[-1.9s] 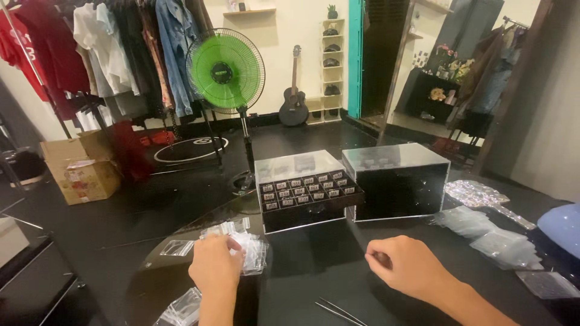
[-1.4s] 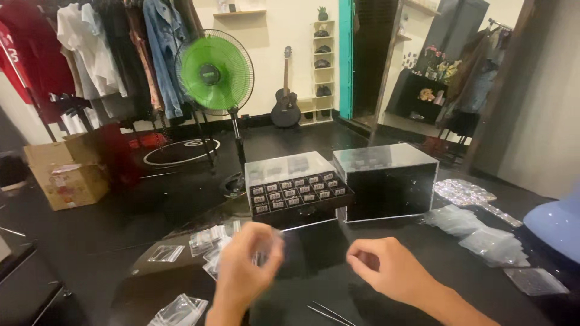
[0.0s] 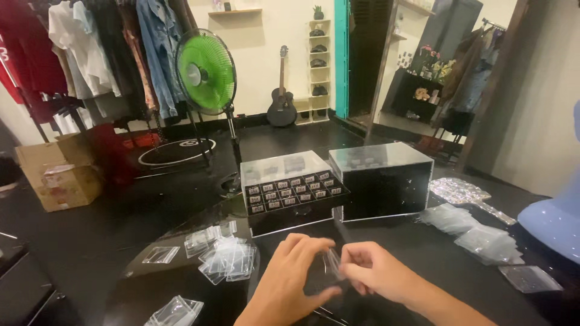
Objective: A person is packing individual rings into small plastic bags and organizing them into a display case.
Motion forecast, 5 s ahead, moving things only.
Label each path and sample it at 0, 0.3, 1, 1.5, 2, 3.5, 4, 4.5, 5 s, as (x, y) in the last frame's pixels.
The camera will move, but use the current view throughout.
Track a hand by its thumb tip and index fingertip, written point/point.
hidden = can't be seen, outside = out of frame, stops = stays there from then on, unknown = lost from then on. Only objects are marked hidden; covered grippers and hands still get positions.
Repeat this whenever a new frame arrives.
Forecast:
small clear zip bag: (332, 264) (329, 270) (324, 269) (322, 266) (328, 278) (308, 248) stops
left hand: (340, 292)/(332, 250) (335, 283)/(337, 259) (328, 270)/(329, 250) (324, 263)/(327, 248) (318, 263)/(320, 264) (314, 260)/(307, 237) (314, 261)/(307, 238) (313, 260)/(307, 239) (316, 264)/(310, 241)
right hand: (342, 271)/(351, 278) (343, 275)/(343, 281) (330, 264)/(322, 266) (333, 264)/(320, 267) (339, 281)/(321, 277) (314, 195)/(310, 201) (315, 195)/(313, 200) (312, 196)/(314, 201) (309, 204)/(315, 209)

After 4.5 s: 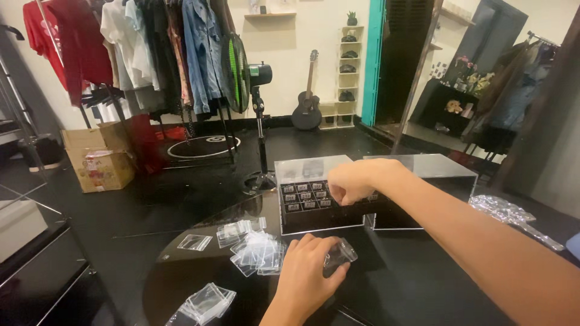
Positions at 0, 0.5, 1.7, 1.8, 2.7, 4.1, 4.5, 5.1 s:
small clear zip bag: (340, 254) (343, 256) (363, 289) (363, 289) (360, 282) stops
left hand: (345, 266)/(340, 244) (349, 270)/(344, 246) (357, 278)/(353, 277) (356, 278)/(352, 277) (355, 270)/(351, 272) (359, 268)/(353, 271) (358, 264)/(353, 262) (355, 266)/(353, 264)
right hand: (347, 201)/(349, 206) (347, 209)/(353, 214) (362, 275)/(365, 279) (365, 276)/(363, 279) (363, 267)/(361, 272) (363, 271)/(359, 272) (365, 267)/(362, 270) (368, 267)/(363, 267)

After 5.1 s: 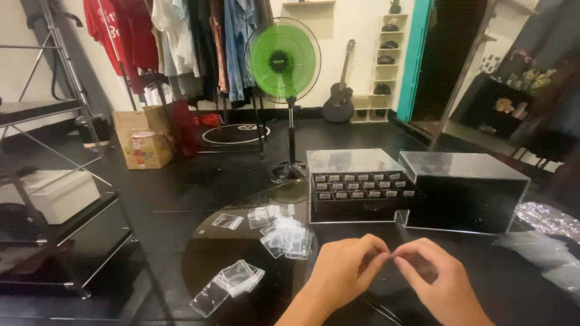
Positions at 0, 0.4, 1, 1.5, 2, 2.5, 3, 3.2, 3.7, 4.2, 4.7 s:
small clear zip bag: (387, 274) (386, 276) (395, 270) (389, 274) (538, 226) hidden hidden hidden hidden hidden hidden
small clear zip bag: hidden hidden hidden hidden hidden hidden hidden hidden (363, 236) (375, 283) (385, 299)
left hand: (385, 258)/(382, 256) (388, 262)/(385, 259) (390, 266)/(391, 266) (385, 267)/(379, 269) (376, 260)/(370, 264) (302, 235)/(294, 233) (281, 241)/(283, 226) (280, 236)/(279, 225) (356, 235)/(359, 238) (385, 266)/(386, 267) (376, 281)/(392, 281)
right hand: (398, 261)/(393, 261) (394, 265)/(389, 264) (402, 257)/(402, 263) (403, 262)/(405, 269) (546, 214)/(544, 219) (490, 222)/(497, 231) (423, 263)/(433, 276) (396, 268)/(408, 277) (399, 258)/(389, 252) (390, 270)/(389, 274) (394, 283)/(392, 288)

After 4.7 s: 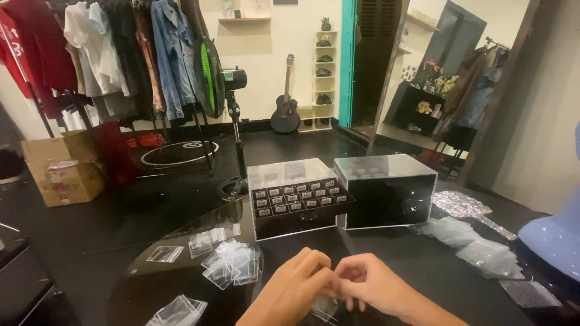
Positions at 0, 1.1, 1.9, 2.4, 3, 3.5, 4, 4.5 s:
small clear zip bag: (326, 303) (333, 282) (314, 268) (308, 260) (311, 262) (325, 280) (331, 292) (330, 293)
left hand: (316, 288)/(329, 285) (337, 297)/(335, 269) (325, 276)/(313, 259) (319, 265)/(305, 249) (326, 272)/(310, 255) (341, 295)/(323, 270) (329, 280)/(323, 279) (327, 280)/(318, 285)
right hand: (334, 286)/(333, 292) (332, 275)/(341, 282) (312, 207)/(314, 208) (315, 205)/(313, 208) (326, 228)/(328, 234) (337, 271)/(334, 271) (334, 279)/(333, 288) (334, 277)/(335, 284)

